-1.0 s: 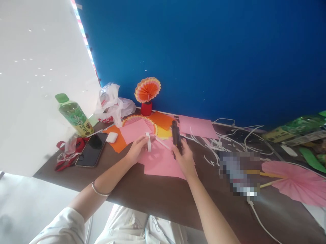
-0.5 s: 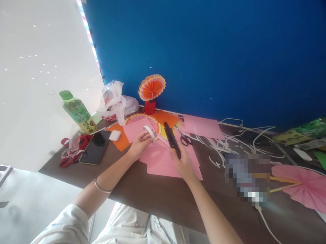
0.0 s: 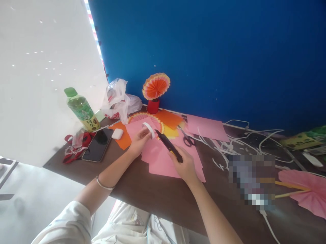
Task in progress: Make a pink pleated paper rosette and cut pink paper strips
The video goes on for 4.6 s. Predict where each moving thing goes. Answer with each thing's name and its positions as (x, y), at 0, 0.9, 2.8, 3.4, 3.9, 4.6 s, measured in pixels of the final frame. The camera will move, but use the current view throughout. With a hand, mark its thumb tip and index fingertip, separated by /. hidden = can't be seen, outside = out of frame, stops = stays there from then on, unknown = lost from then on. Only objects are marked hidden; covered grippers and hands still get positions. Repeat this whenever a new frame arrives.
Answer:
left hand: (152, 133)/(153, 129) (155, 134)/(154, 132) (147, 129)/(146, 138) (148, 129)/(148, 136) (147, 128)/(148, 136) (145, 128)/(145, 134)

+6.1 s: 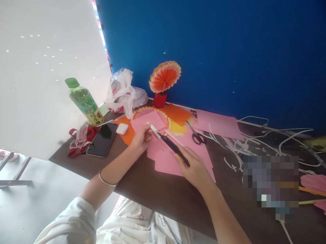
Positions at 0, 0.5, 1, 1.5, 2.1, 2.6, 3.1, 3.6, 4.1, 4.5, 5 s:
white tape roll: (152, 129) (152, 129) (150, 128) (153, 128) (169, 138) (163, 134) (151, 132) stops
black utility knife: (175, 149) (173, 149) (173, 149) (175, 148) (228, 135) (194, 139) (178, 149) (176, 150) stops
left hand: (151, 123)/(148, 127) (150, 123)/(147, 126) (146, 123)/(144, 126) (149, 121)/(145, 126) (167, 140)/(166, 140) (159, 129)/(158, 134) (147, 120)/(144, 130) (151, 122)/(143, 132) (148, 121)/(142, 130) (151, 123)/(143, 132) (151, 124)/(142, 132)
right hand: (176, 156)/(173, 147) (175, 156)/(172, 148) (175, 156)/(171, 148) (178, 155)/(174, 145) (224, 141)/(220, 138) (196, 147)/(195, 140) (181, 155)/(178, 148) (178, 156)/(176, 149) stops

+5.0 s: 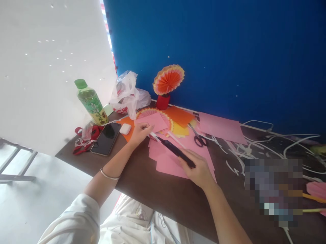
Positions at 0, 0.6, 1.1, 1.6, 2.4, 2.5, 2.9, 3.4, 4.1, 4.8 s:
white tape roll: (153, 135) (153, 135) (153, 135) (159, 133) (165, 133) (165, 132) (165, 132) (163, 126) (175, 147) (171, 144)
black utility knife: (177, 152) (178, 154) (178, 153) (185, 148) (188, 146) (187, 145) (186, 145) (216, 137) (227, 154) (227, 154)
left hand: (154, 125)/(145, 132) (154, 125)/(145, 132) (153, 125)/(144, 132) (156, 126)/(152, 134) (161, 131)/(159, 135) (161, 130)/(159, 135) (161, 129)/(160, 133) (160, 128)/(160, 130) (178, 155)/(181, 151) (178, 157)/(180, 153)
right hand: (180, 158)/(176, 150) (180, 159)/(175, 150) (180, 158)/(175, 150) (186, 154)/(183, 146) (189, 151)/(184, 147) (188, 152)/(184, 148) (187, 152)/(184, 147) (212, 148)/(216, 137) (186, 152)/(181, 146) (181, 155)/(177, 147)

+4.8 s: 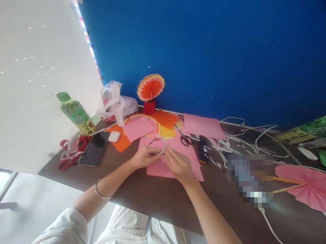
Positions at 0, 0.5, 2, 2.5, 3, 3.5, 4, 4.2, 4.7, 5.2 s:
white tape roll: (157, 146) (158, 144) (159, 141) (158, 140) (159, 138) (161, 143) (157, 135) (152, 129) (135, 127) (135, 127)
white strip of tape: hidden hidden hidden hidden hidden hidden (158, 158) (167, 149) (173, 144) (179, 140)
left hand: (164, 158)/(166, 154) (164, 152)/(167, 149) (159, 149)/(163, 148) (158, 147)/(161, 143) (159, 149)/(164, 146) (159, 151)/(164, 150) (158, 145)/(161, 143) (150, 139)/(154, 135) (155, 148)/(159, 143) (167, 141)/(169, 144)
right hand: (167, 156)/(163, 149) (166, 155)/(162, 150) (171, 152)/(169, 151) (171, 153)/(168, 151) (168, 149)/(166, 152) (165, 152)/(165, 155) (156, 161)/(158, 163) (165, 156)/(165, 158) (175, 151)/(179, 140) (176, 146)/(177, 147)

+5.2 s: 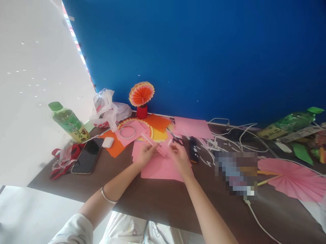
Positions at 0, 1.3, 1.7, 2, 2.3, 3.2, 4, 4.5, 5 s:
pleated pink paper strip: (154, 144) (152, 143) (152, 144) (152, 144) (151, 144) (151, 143) (157, 145) (162, 143) (161, 144)
left hand: (159, 144)/(161, 146) (160, 149)/(161, 151) (161, 151)/(159, 152) (161, 150)/(160, 150) (159, 147)/(159, 147) (158, 147)/(159, 145) (154, 142)/(158, 143) (149, 139)/(152, 142) (150, 140)/(152, 143)
right hand: (167, 148)/(168, 149) (159, 154)/(165, 162) (159, 153)/(168, 161) (160, 152)/(170, 162) (168, 147)/(169, 156) (162, 150)/(164, 158) (163, 151)/(164, 156) (172, 145)/(172, 147) (174, 146)/(174, 147)

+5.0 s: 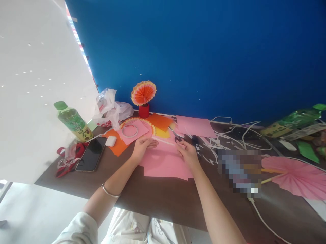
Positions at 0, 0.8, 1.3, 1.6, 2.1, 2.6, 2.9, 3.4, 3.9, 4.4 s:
pleated pink paper strip: (164, 141) (162, 148) (163, 149) (163, 149) (163, 149) (161, 147) (161, 139) (164, 140) (161, 143) (158, 144)
white strip of tape: hidden hidden hidden hidden hidden (170, 146) (192, 140) hidden hidden hidden
left hand: (153, 138)/(154, 141) (162, 152)/(167, 152) (162, 154)/(166, 156) (163, 154)/(165, 158) (163, 154)/(165, 158) (162, 148)/(165, 148) (153, 137)/(154, 141) (153, 138)/(154, 141) (163, 146)/(164, 148) (163, 149)/(165, 151)
right hand: (176, 144)/(176, 145) (167, 152)/(162, 148) (168, 153)/(162, 149) (167, 154)/(162, 151) (167, 153)/(162, 150) (174, 146)/(171, 145) (202, 140)/(200, 139) (180, 142)/(180, 139) (169, 147)/(167, 145) (168, 150)/(163, 150)

